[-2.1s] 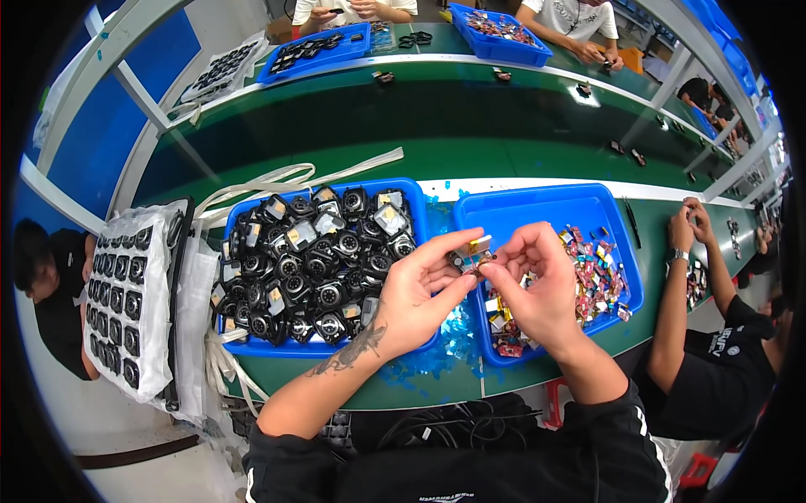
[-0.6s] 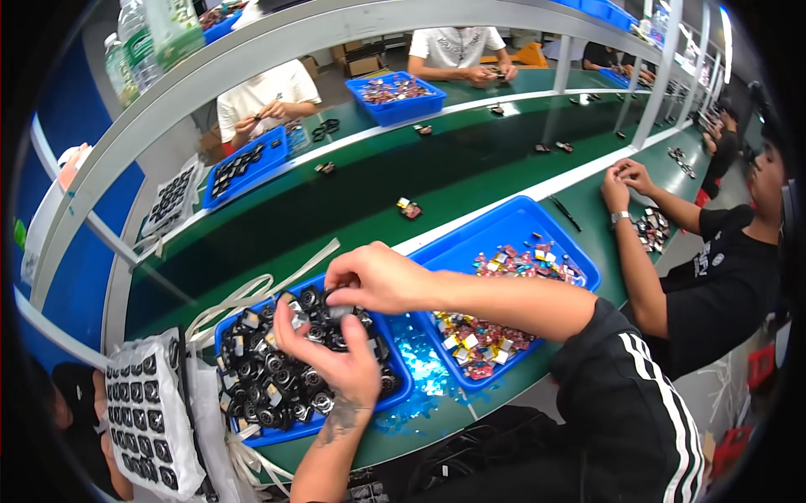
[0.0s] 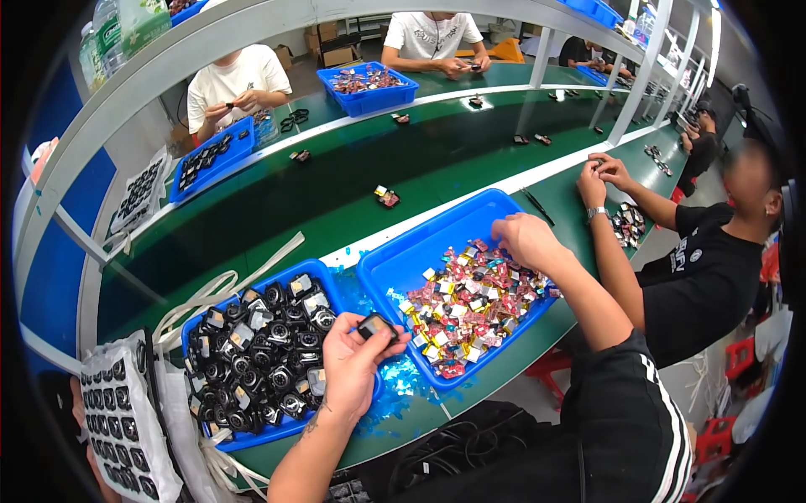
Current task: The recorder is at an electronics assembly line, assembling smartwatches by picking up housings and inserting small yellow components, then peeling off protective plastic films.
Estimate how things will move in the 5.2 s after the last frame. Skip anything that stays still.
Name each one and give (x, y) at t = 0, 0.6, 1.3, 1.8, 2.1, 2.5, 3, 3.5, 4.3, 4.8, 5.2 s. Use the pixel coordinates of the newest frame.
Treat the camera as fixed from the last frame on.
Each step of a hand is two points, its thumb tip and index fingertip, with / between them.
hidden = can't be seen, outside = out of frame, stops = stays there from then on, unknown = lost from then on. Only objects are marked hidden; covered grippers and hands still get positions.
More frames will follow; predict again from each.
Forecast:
black watch housing: (375, 329) (382, 328) (390, 327) (370, 321) (375, 323) (363, 318) (375, 310) (387, 310) (385, 315) (375, 311) (381, 317)
red circuit board with yellow battery: hidden hidden (434, 328) (400, 326) (403, 330) (390, 324) (408, 320) (404, 321) (415, 322) (404, 331) (413, 335)
left hand: (381, 326)/(372, 319) (373, 336)/(375, 318) (409, 345)/(410, 338) (406, 341)/(403, 332) (409, 344)/(404, 334) (399, 331)/(400, 331) (398, 332)/(404, 311) (396, 332)/(384, 289) (392, 338)/(381, 295) (392, 333)/(397, 307) (399, 340)/(400, 323)
right hand: (503, 243)/(504, 236) (435, 309)/(439, 300) (412, 334)/(417, 326) (408, 331)/(411, 314) (410, 328)/(409, 318) (428, 330)/(415, 319) (421, 313)/(413, 305) (403, 320)/(398, 309) (396, 325)/(408, 310) (420, 322)/(413, 312) (429, 329)/(424, 319)

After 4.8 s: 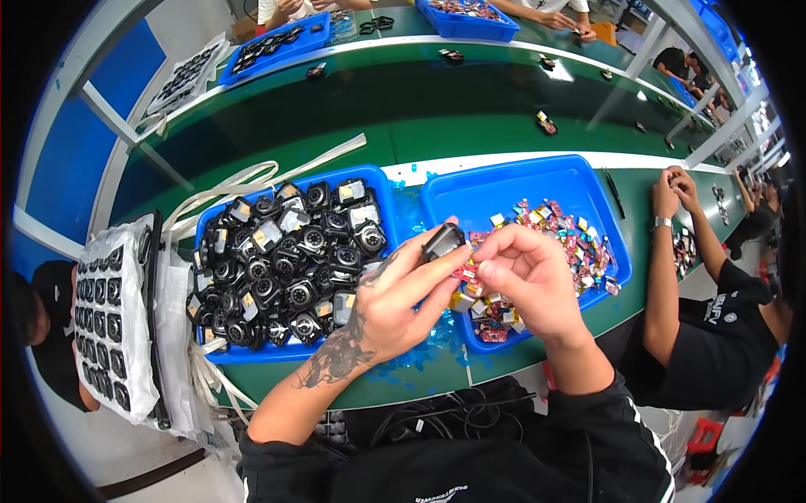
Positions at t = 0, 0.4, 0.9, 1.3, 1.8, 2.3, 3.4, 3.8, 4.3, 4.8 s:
black watch housing: (442, 243) (447, 251) (465, 250) (451, 242) (434, 129) (488, 129) stops
red circuit board with yellow battery: (467, 275) (477, 283) (466, 263) (450, 240) (429, 127) (484, 127) stops
black watch housing: hidden hidden hidden hidden hidden (375, 235) (439, 259) (428, 247) (434, 283) (435, 265)
red circuit board with yellow battery: hidden hidden hidden hidden hidden hidden (584, 238) (525, 282) (465, 273) (471, 274)
left hand: (448, 273)/(467, 244) (452, 283)/(460, 263) (460, 280)/(468, 237) (450, 272)/(413, 211) (489, 348)/(513, 348) (341, 264)/(317, 234) (447, 259)/(443, 237) (451, 277)/(461, 254) (472, 295)/(455, 289) (468, 289)/(464, 278)
right hand: (484, 269)/(479, 256) (491, 281)/(489, 267) (468, 271)/(483, 246) (459, 245)/(466, 207) (433, 131)/(436, 113) (371, 252)/(378, 225) (587, 241)/(591, 235) (534, 261)/(542, 252) (474, 271)/(470, 252) (476, 265)/(478, 262)

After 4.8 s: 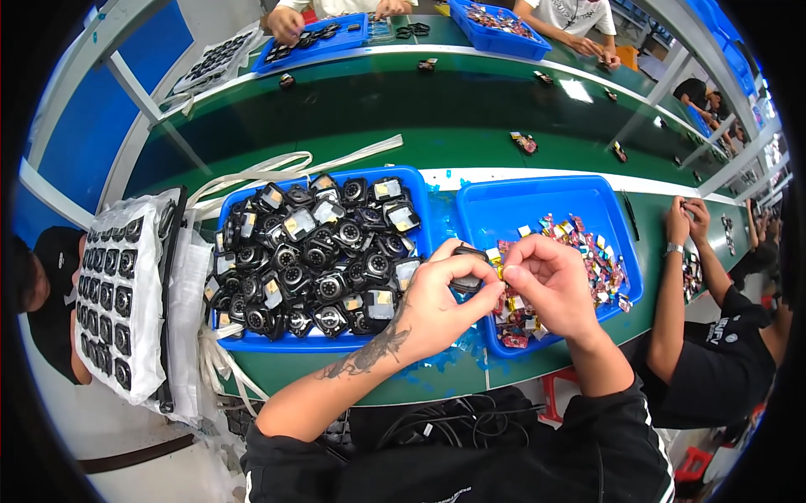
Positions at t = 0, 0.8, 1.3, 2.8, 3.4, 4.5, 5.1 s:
black watch housing: (467, 268) (462, 270) (453, 262) (478, 245) (486, 250) (486, 253) (500, 279)
red circuit board with yellow battery: (501, 279) (498, 276) (498, 269) (501, 261) (516, 269) (507, 280) (493, 273)
left hand: (497, 293)/(494, 283) (498, 291)/(494, 281) (488, 281)/(487, 274) (474, 271)/(466, 211) (481, 282)/(484, 229) (477, 280)/(499, 259) (493, 294)/(503, 280)
right hand: (507, 271)/(508, 268) (498, 262)/(500, 262) (510, 256)/(515, 244) (491, 267)/(484, 251) (486, 266)/(492, 262) (512, 284)/(509, 276) (513, 289)/(515, 266)

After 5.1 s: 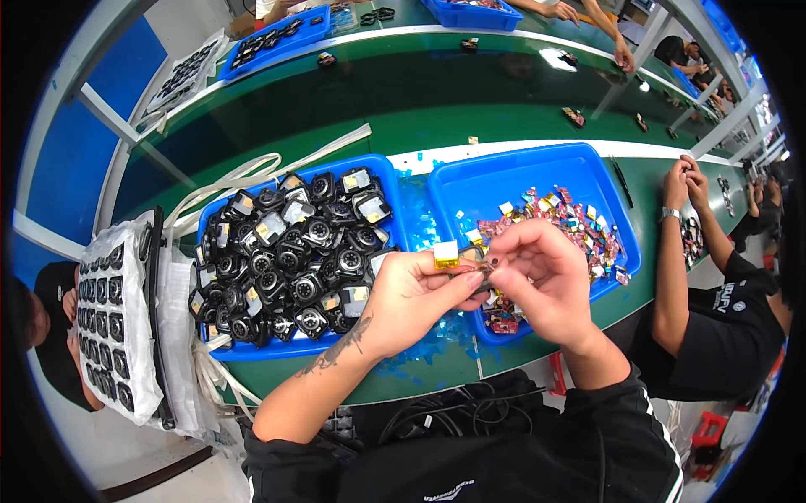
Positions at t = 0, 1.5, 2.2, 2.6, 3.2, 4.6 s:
black watch housing: (471, 267) (448, 110) (509, 103) stops
red circuit board with yellow battery: (462, 260) (440, 107) (506, 99) stops
black watch housing: hidden hidden hidden (416, 246) (427, 236) (440, 254)
red circuit board with yellow battery: hidden hidden hidden hidden (580, 219) (484, 262)
left hand: (473, 280)/(484, 263) (521, 361)/(542, 365) (489, 346)/(498, 353) (392, 231)/(407, 204) (436, 240)/(413, 212) (478, 283)/(477, 267)
right hand: (493, 274)/(492, 249) (446, 124)/(456, 103) (348, 192)/(351, 182) (420, 258)/(419, 236) (579, 226)/(585, 222) (491, 255)/(498, 245)

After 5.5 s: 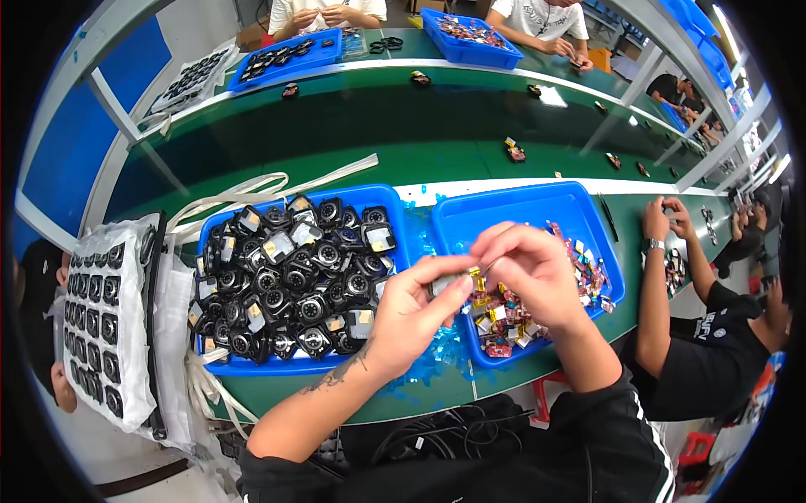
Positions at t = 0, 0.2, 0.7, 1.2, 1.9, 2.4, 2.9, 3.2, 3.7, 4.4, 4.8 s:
black watch housing: (446, 284) (443, 253) (458, 257) (460, 259) (473, 273) (458, 257) (458, 260) (465, 272) (465, 274) (471, 272) (456, 245)
red circuit board with yellow battery: (479, 279) (490, 271) (488, 275) (493, 278) (501, 288) (469, 287) (479, 286) (487, 286) (474, 297) (473, 283) (452, 255)
left hand: (467, 286)/(472, 267) (440, 276)/(437, 220) (453, 285)/(452, 235) (454, 288)/(457, 237) (459, 298)/(463, 248) (446, 279)/(444, 235) (448, 287)/(471, 261) (461, 298)/(475, 279) (469, 304)/(481, 285) (469, 296)/(473, 252) (459, 288)/(422, 237)
right hand: (490, 271)/(477, 262) (501, 271)/(491, 256) (462, 272)/(465, 264) (463, 276)/(468, 269) (475, 284)/(496, 285) (483, 294)/(487, 273) (485, 291)/(486, 283) (500, 284)/(501, 278) (502, 286)/(500, 279) (485, 282)/(503, 256) (470, 241)/(468, 207)

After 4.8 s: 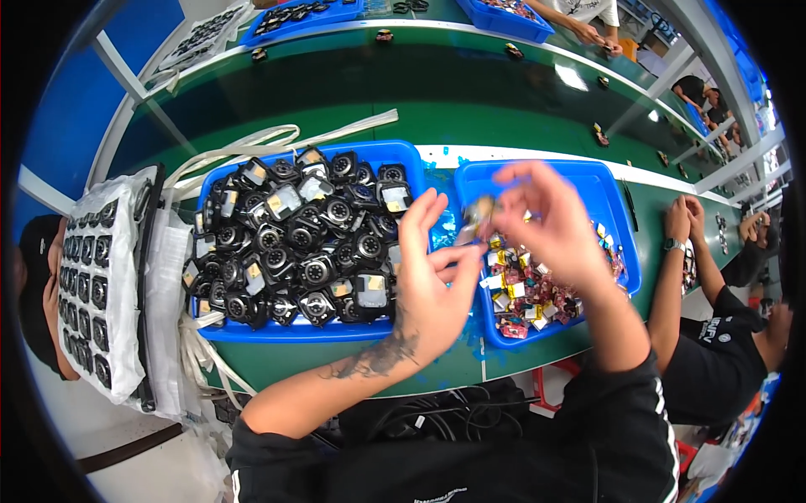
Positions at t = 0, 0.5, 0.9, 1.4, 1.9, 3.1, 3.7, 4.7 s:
black watch housing: (481, 214) (521, 122) stops
red circuit board with yellow battery: (476, 224) (517, 119) stops
black watch housing: hidden hidden (396, 192) (474, 169) (427, 211) (443, 256) (440, 264) (437, 264)
left hand: (481, 261)/(445, 201) (517, 395)/(535, 375) unknown
right hand: (495, 211)/(496, 174) (496, 116)/(504, 103) (400, 217)/(404, 199) (488, 173)/(479, 164) (552, 205)/(553, 202) (491, 256)/(495, 248) (482, 259)/(492, 247) (486, 269)/(497, 265)

